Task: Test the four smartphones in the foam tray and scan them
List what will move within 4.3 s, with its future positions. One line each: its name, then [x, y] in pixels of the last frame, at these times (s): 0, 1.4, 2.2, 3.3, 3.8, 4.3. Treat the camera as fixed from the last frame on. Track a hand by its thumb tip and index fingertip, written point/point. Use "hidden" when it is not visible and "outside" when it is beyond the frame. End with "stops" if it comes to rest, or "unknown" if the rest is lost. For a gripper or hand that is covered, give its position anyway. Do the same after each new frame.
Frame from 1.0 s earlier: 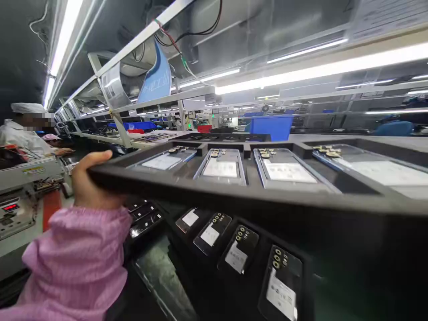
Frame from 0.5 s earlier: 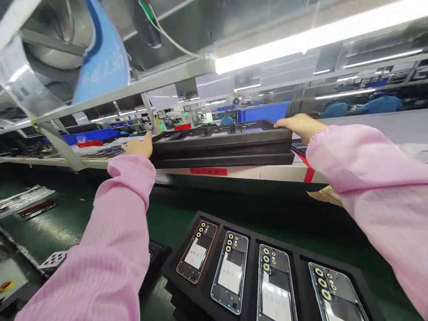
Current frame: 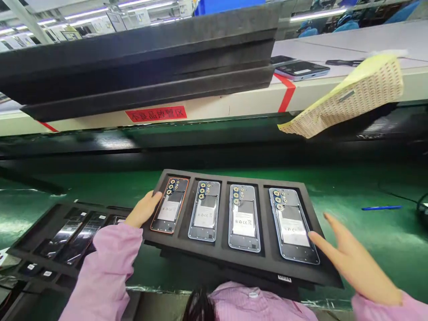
black four-slot foam tray: [224, 220] [227, 219] [231, 239] [230, 238] [218, 233] [261, 239]
orange smartphone: [170, 205] [173, 202] [165, 239] [166, 240] [168, 229] [198, 240]
blue smartphone: [205, 210] [206, 211] [208, 237] [206, 236] [203, 229] [239, 238]
blue smartphone: [244, 218] [245, 221] [254, 238] [250, 230] [245, 228] [278, 235]
blue smartphone: [293, 225] [297, 234] [306, 240] [305, 225] [301, 224] [323, 231]
left hand: [155, 193]/[154, 193] [158, 202]/[151, 207] [145, 242]/[140, 251] [162, 239]/[160, 243] unknown
right hand: [311, 231]/[313, 214] [310, 247]/[304, 237] [328, 258]/[328, 227] [330, 244]/[328, 220] [327, 241]/[328, 219] [339, 244]/[335, 229]

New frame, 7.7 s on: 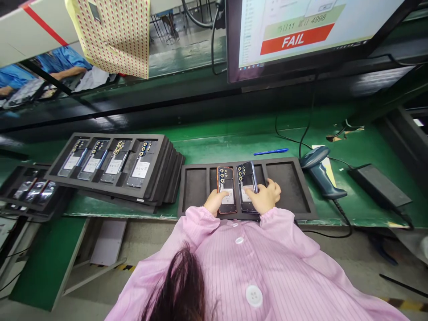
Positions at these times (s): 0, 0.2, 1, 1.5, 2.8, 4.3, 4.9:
orange smartphone: hidden hidden [239, 169] [256, 185] stops
blue smartphone: [247, 191] [248, 191] [234, 167] [254, 181] stops
blue smartphone: [249, 186] [250, 187] [242, 173] [254, 190] stops
blue smartphone: [254, 181] [255, 181] [249, 178] [257, 193] stops
right hand: [247, 188]/[252, 190] [248, 188]/[250, 192] [260, 180]/[266, 163] [279, 180]/[273, 172] [268, 184]/[273, 167] [263, 193]/[279, 165] [261, 184]/[282, 163]

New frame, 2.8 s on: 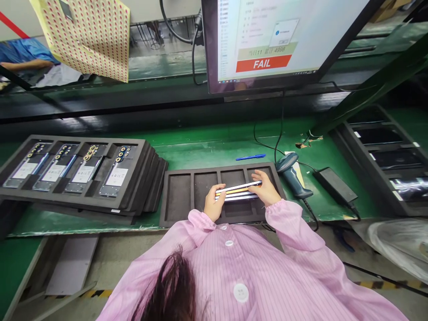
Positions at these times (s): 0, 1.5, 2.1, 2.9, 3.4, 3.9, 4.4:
orange smartphone: [237, 191] [238, 191] [238, 191] [238, 191] [242, 186] [247, 202] [247, 199]
blue smartphone: [237, 186] [238, 186] [237, 186] [238, 185] [243, 182] [247, 197] [247, 196]
blue smartphone: [238, 195] [238, 194] [238, 195] [238, 194] [242, 190] [247, 205] [247, 203]
blue smartphone: [239, 199] [239, 198] [238, 199] [239, 198] [242, 193] [247, 209] [247, 206]
left hand: [223, 192]/[224, 188] [223, 192]/[224, 187] [223, 192]/[224, 189] [214, 191]/[220, 189] [229, 181]/[237, 181] [228, 195]/[243, 194] [227, 194]/[241, 192]
right hand: [249, 188]/[253, 171] [244, 197]/[258, 170] [243, 189]/[261, 168] [227, 201]/[222, 192] [235, 196]/[242, 184] [266, 197]/[248, 185] [266, 194]/[247, 184]

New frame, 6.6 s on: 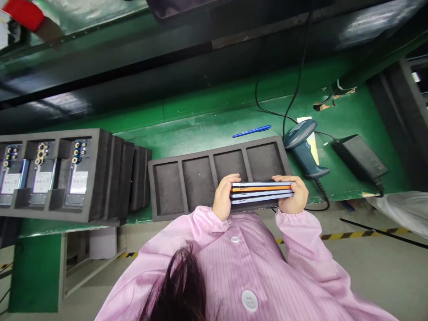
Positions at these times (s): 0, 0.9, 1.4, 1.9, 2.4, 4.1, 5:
orange smartphone: [261, 188] [232, 183] [203, 221] [200, 219] [198, 213] [216, 211] [211, 207]
blue smartphone: [261, 184] [231, 178] [213, 230] [210, 228] [215, 224] [262, 179] [262, 179]
blue smartphone: [262, 193] [229, 194] [199, 221] [195, 217] [196, 215] [199, 210] [191, 203]
blue smartphone: [262, 199] [226, 202] [197, 220] [191, 216] [194, 216] [196, 210] [187, 201]
left hand: [227, 180]/[239, 181] [231, 206]/[220, 163] [202, 209]/[235, 198] [198, 211]/[230, 197] [202, 211]/[236, 198] [201, 202]/[229, 189] [191, 204]/[219, 180]
right hand: [292, 184]/[282, 182] [288, 199]/[265, 188] [222, 200]/[217, 175] [225, 205]/[223, 212] [248, 171]/[237, 172] [228, 189]/[228, 197] [273, 183]/[268, 168]

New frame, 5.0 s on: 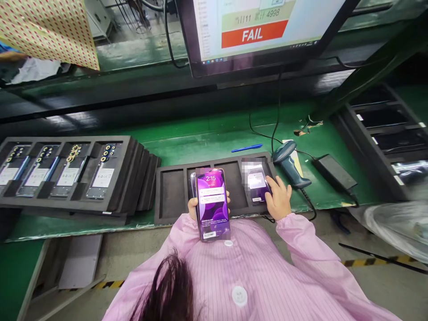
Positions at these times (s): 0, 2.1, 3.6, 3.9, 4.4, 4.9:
orange smartphone: [213, 205] [216, 201] [217, 194] [234, 181] [227, 184] [229, 185]
blue smartphone: [197, 201] [200, 204] [208, 198] [198, 202] [198, 202] [196, 207]
blue smartphone: [193, 199] [197, 205] [203, 201] [187, 206] [186, 206] [181, 207]
left hand: [197, 200]/[221, 183] [201, 198]/[219, 192] [211, 195]/[219, 185] [193, 199]/[199, 184] [191, 200]/[199, 184] [186, 202]/[201, 186]
right hand: [266, 190]/[262, 178] [220, 222]/[228, 182] [220, 227]/[228, 189] [228, 206]/[244, 181] [222, 206]/[237, 183] [266, 208]/[267, 193]

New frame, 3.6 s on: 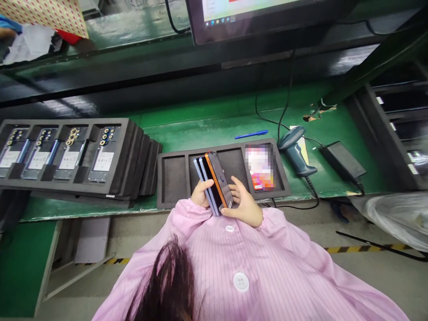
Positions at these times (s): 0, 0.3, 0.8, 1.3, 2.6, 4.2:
orange smartphone: [219, 180] [236, 168] [229, 172] stops
blue smartphone: [209, 185] [199, 188] [199, 188] [197, 192] [197, 201] [209, 193]
blue smartphone: [205, 187] [189, 192] [188, 192] [183, 192] [183, 200] hidden
left hand: [212, 181]/[221, 172] [194, 185]/[200, 170] [192, 186]/[201, 170] [187, 187]/[203, 173] [186, 196]/[205, 183] [190, 178]/[223, 174]
right hand: [222, 212]/[230, 176] [229, 192]/[247, 168] [224, 193]/[239, 170] [268, 195]/[270, 181] [264, 189]/[259, 184] unknown

